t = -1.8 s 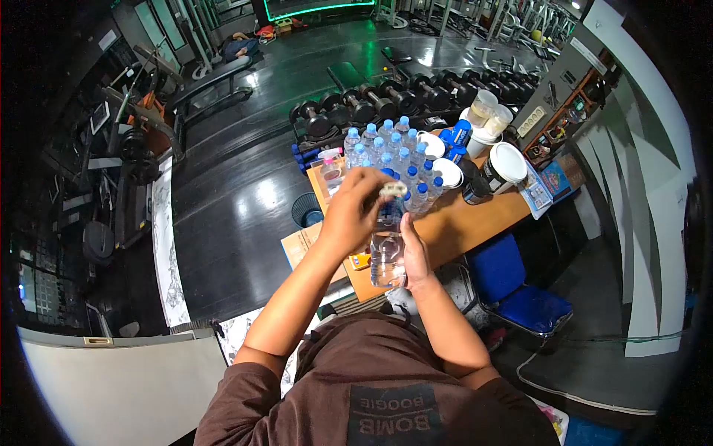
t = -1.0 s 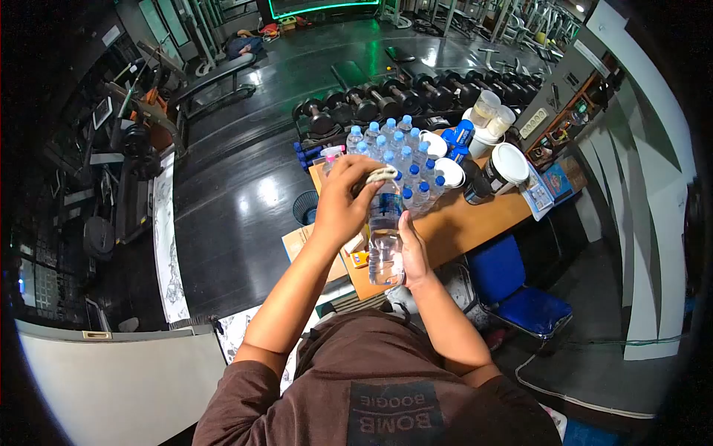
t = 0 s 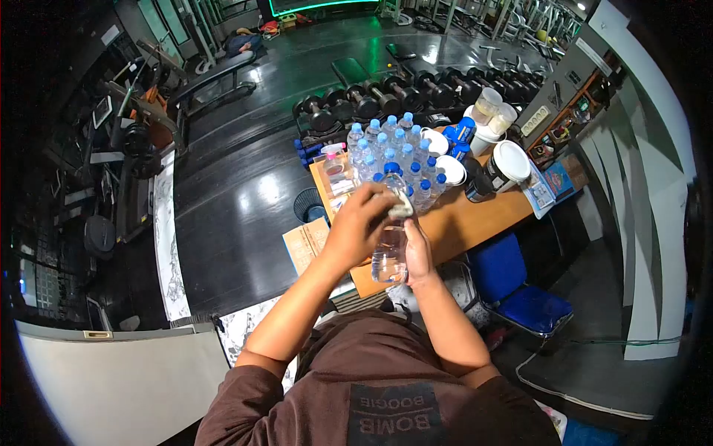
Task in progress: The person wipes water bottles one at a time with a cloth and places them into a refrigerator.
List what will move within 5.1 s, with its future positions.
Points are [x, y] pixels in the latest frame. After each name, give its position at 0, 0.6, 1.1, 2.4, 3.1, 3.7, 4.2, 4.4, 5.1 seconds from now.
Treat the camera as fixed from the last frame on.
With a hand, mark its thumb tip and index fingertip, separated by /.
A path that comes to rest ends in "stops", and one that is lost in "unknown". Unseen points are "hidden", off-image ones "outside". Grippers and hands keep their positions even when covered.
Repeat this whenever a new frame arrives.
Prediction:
beige cloth: [399, 207] [391, 222] [387, 260] [395, 249] [336, 243] [341, 358] [316, 414] [319, 411] [343, 359]
water bottle with dark blue cap: [390, 229] [393, 219] [406, 207] [428, 213] [397, 257] [381, 404] outside outside [359, 390]
left hand: [388, 219]/[396, 200] [384, 237]/[399, 216] [387, 280]/[403, 263] [397, 252]/[411, 241] [337, 230]/[345, 224] [359, 331]/[368, 337] [338, 405]/[344, 408] [341, 402]/[347, 405] [355, 351]/[356, 352]
right hand: [411, 209]/[390, 204] [415, 203]/[388, 203] [430, 191]/[393, 201] [453, 193]/[417, 197] [398, 255]/[427, 236] [374, 402]/[399, 397] outside outside [357, 386]/[365, 394]

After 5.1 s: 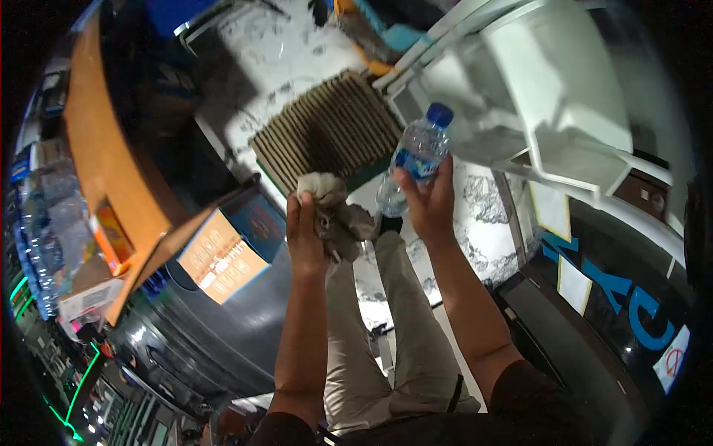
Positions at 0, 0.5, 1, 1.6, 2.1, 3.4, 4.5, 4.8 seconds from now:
beige cloth: [335, 214] [353, 209] [372, 198] [372, 195] [375, 194] outside hidden hidden
water bottle with dark blue cap: [413, 163] [393, 156] [436, 121] [467, 123] [468, 122] hidden hidden hidden
left hand: [304, 193]/[313, 184] [337, 194]/[343, 189] [360, 184]/[365, 184] [363, 179]/[367, 182] [367, 178]/[371, 181] outside/[85, 407] unknown
right hand: [398, 171]/[423, 144] [377, 165]/[405, 146] [423, 122]/[449, 115] [445, 124]/[463, 121] [446, 134]/[458, 127] outside/[225, 400] unknown

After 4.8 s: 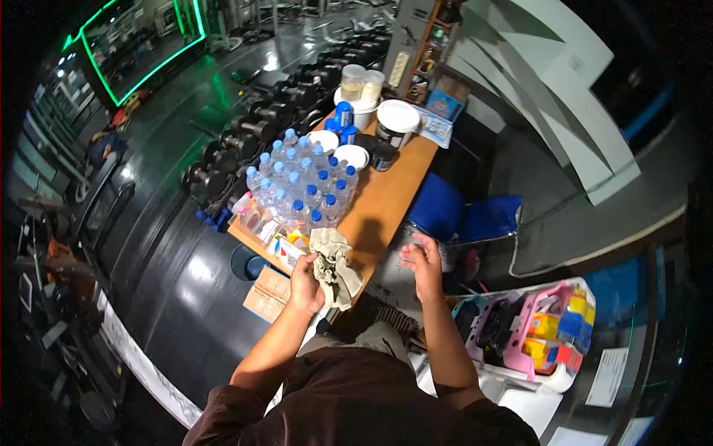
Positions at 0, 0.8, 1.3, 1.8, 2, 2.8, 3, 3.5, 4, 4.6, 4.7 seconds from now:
beige cloth: [333, 266] [359, 234] [356, 241] [345, 245] [337, 254] [335, 198] [364, 196] [366, 193] [379, 195] [372, 208] [375, 205]
water bottle with dark blue cap: [346, 184] [349, 183] [349, 185] [379, 178] [388, 192] [373, 264] [383, 262] [394, 260] [401, 264] stops
left hand: [315, 250]/[332, 242] [344, 230]/[337, 225] [342, 239]/[333, 235] [323, 241]/[325, 236] [305, 249]/[316, 237] [319, 201]/[318, 179] [363, 201]/[356, 190] [362, 198]/[355, 181] [384, 205]/[364, 206] [370, 219]/[358, 197] [378, 214]/[365, 193]
right hand: [412, 242]/[413, 233] [349, 190]/[350, 173] [346, 196]/[348, 182] [375, 181]/[372, 166] [387, 192]/[376, 176] [368, 265]/[353, 241] [374, 259]/[359, 237] [388, 255]/[370, 240] [394, 257]/[373, 242] [402, 249]/[381, 245] [400, 251]/[380, 246]

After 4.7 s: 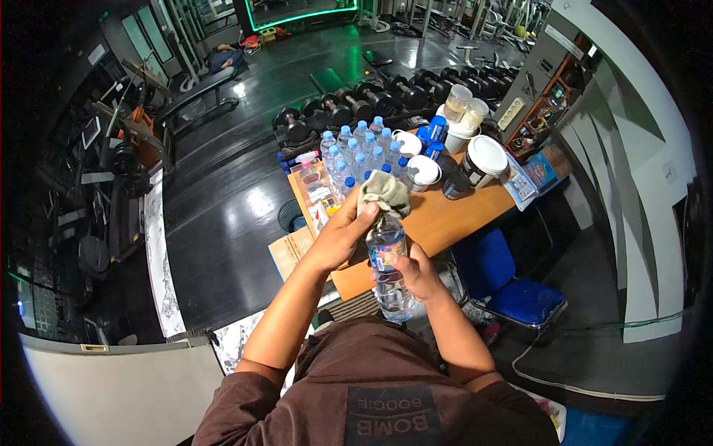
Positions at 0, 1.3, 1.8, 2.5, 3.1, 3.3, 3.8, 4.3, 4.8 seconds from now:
beige cloth: [383, 195] [361, 190] [396, 193] [385, 228] [388, 248] [384, 259] [394, 252] [382, 219] [373, 260]
water bottle with dark blue cap: [390, 266] [385, 264] [385, 268] [386, 261] [384, 251] [387, 249] [385, 253] [384, 256] [390, 240]
left hand: [378, 202]/[382, 181] [361, 204]/[356, 178] [390, 207]/[395, 177] [380, 238]/[377, 207] [384, 265]/[387, 235] [382, 272]/[383, 246] [387, 267]/[389, 240] [387, 232]/[380, 207] [377, 268]/[373, 246]
right hand: [388, 253]/[378, 242] [394, 238]/[368, 242] [410, 223]/[371, 241] [408, 223]/[375, 229] [418, 214]/[387, 228] [412, 219]/[375, 231] [413, 220]/[381, 228] [412, 221]/[374, 228] [418, 210]/[378, 218]

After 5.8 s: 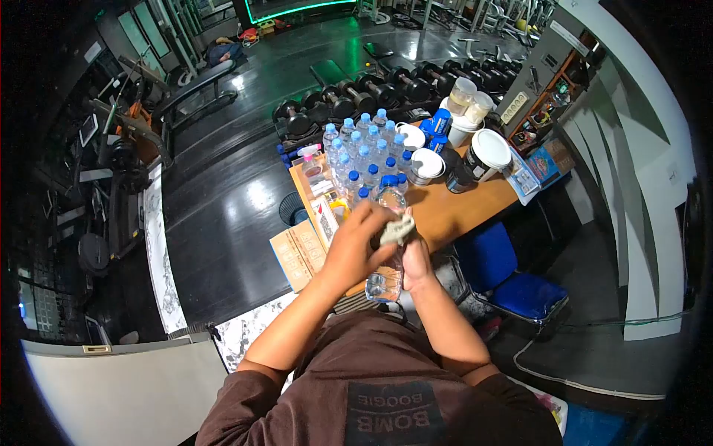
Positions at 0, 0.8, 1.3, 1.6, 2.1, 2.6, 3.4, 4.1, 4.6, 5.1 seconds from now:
beige cloth: [397, 231] [382, 222] [369, 265] [349, 246] [341, 202] [376, 168] [388, 176] [376, 165] [392, 241] [394, 218]
water bottle with dark blue cap: [388, 240] [383, 248] [396, 234] [403, 235] [393, 245] [387, 255] [388, 249] [384, 246] [392, 227] [391, 235]
left hand: [391, 245]/[393, 216] [381, 240]/[382, 215] [371, 278]/[369, 254] [357, 250]/[350, 238] [346, 189]/[342, 179] [383, 173]/[374, 161] [389, 181]/[383, 167] [379, 171]/[372, 154] [396, 246]/[392, 226] [396, 234]/[392, 213]
right hand: [415, 209]/[383, 211] [407, 216]/[377, 218] [421, 210]/[387, 213] [425, 211]/[392, 215] [416, 226]/[377, 233] [410, 228]/[368, 243] [413, 221]/[379, 226] [409, 218]/[375, 227] [416, 214]/[392, 210] [410, 218]/[394, 203]

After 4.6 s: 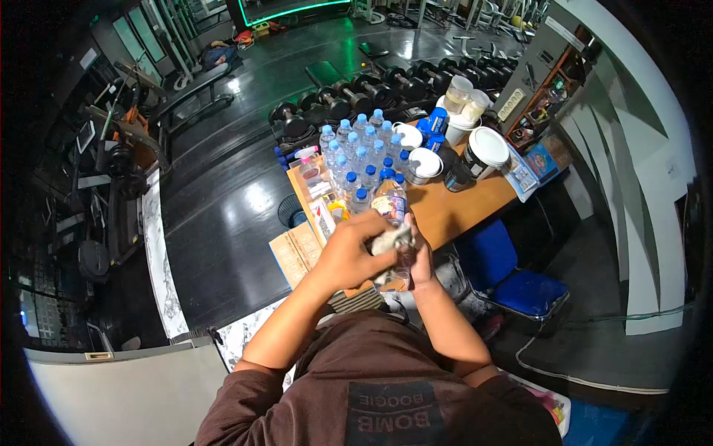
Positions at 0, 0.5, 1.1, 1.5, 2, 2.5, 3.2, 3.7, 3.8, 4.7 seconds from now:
beige cloth: [391, 243] [392, 220] [384, 203] [390, 248] [400, 238] [382, 202] [381, 226] [390, 287] [385, 288] [356, 188]
left hand: [395, 248]/[391, 227] [394, 236]/[390, 215] [388, 214]/[382, 192] [393, 257]/[392, 233] [396, 256]/[398, 231] [381, 216]/[382, 189] [383, 239]/[387, 214] [392, 297]/[398, 274] [390, 298]/[393, 276] [359, 167]/[358, 163]
right hand: [415, 215]/[390, 211] [409, 219]/[392, 204] [405, 218]/[390, 202] [413, 207]/[389, 205] [406, 214]/[393, 209] [402, 214]/[387, 201] [411, 212]/[396, 198] [411, 209]/[397, 198] [410, 210]/[390, 206] [404, 222]/[396, 199]

